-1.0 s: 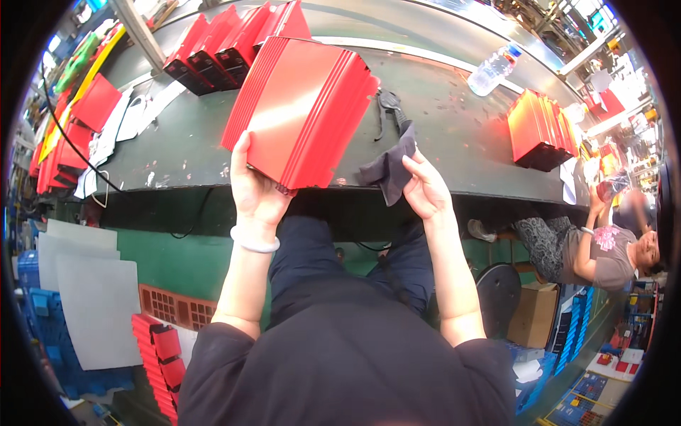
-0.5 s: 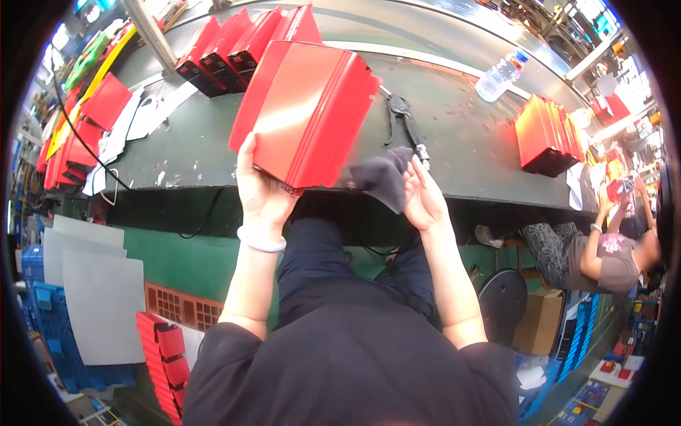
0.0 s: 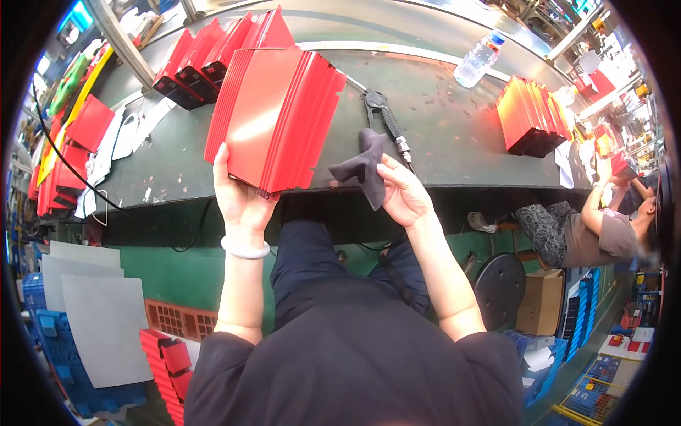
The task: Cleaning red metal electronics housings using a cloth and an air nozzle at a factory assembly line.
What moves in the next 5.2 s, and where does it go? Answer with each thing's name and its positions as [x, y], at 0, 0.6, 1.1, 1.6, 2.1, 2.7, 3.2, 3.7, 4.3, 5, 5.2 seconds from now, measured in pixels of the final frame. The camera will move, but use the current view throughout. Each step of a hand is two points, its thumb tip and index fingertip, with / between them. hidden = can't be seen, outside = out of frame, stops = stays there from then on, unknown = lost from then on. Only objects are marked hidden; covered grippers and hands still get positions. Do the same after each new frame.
red ribbed metal housing: [275, 117] [270, 117] [276, 115] [270, 108] [289, 120] [307, 128] [308, 128] [312, 132] [326, 133] [314, 124] [311, 123]
dark grey cloth: [364, 168] [387, 168] [364, 131] [315, 170] [371, 103] [366, 126] [380, 113] [374, 116] [397, 101] [345, 157] [322, 193]
left hand: [222, 145]/[250, 125] [216, 145]/[248, 125] [224, 140]/[255, 123] [223, 133]/[251, 120] [227, 139]/[266, 124] [246, 135]/[286, 124] [253, 135]/[291, 126] [256, 131]/[291, 128] [262, 134]/[298, 132] [257, 132]/[293, 123] [256, 132]/[290, 126]
right hand: [381, 166]/[369, 148] [400, 153]/[409, 152] [372, 103]/[367, 92] [324, 167]/[317, 157] [385, 114]/[373, 97] [378, 141]/[364, 135] [390, 126]/[374, 117] [388, 137]/[371, 131] [410, 121]/[399, 106] [352, 182]/[339, 163] [344, 206]/[324, 196]

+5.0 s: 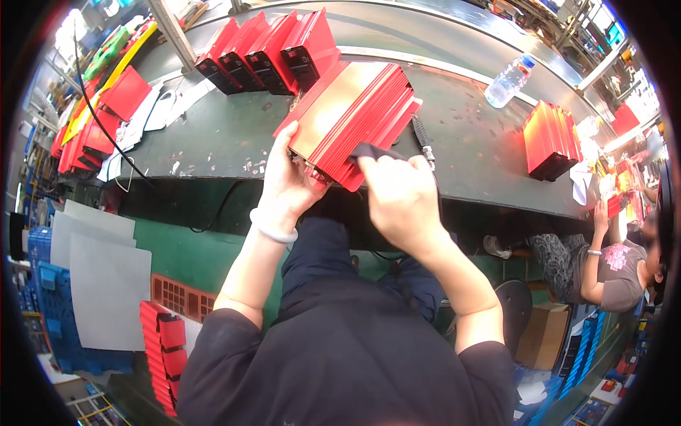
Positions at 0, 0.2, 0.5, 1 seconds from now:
dark grey cloth: [372, 154] [346, 186] [365, 149] [345, 188]
right hand: [376, 180]/[366, 159] [366, 201]/[347, 188] [379, 169]/[364, 154] [354, 211]/[344, 209]

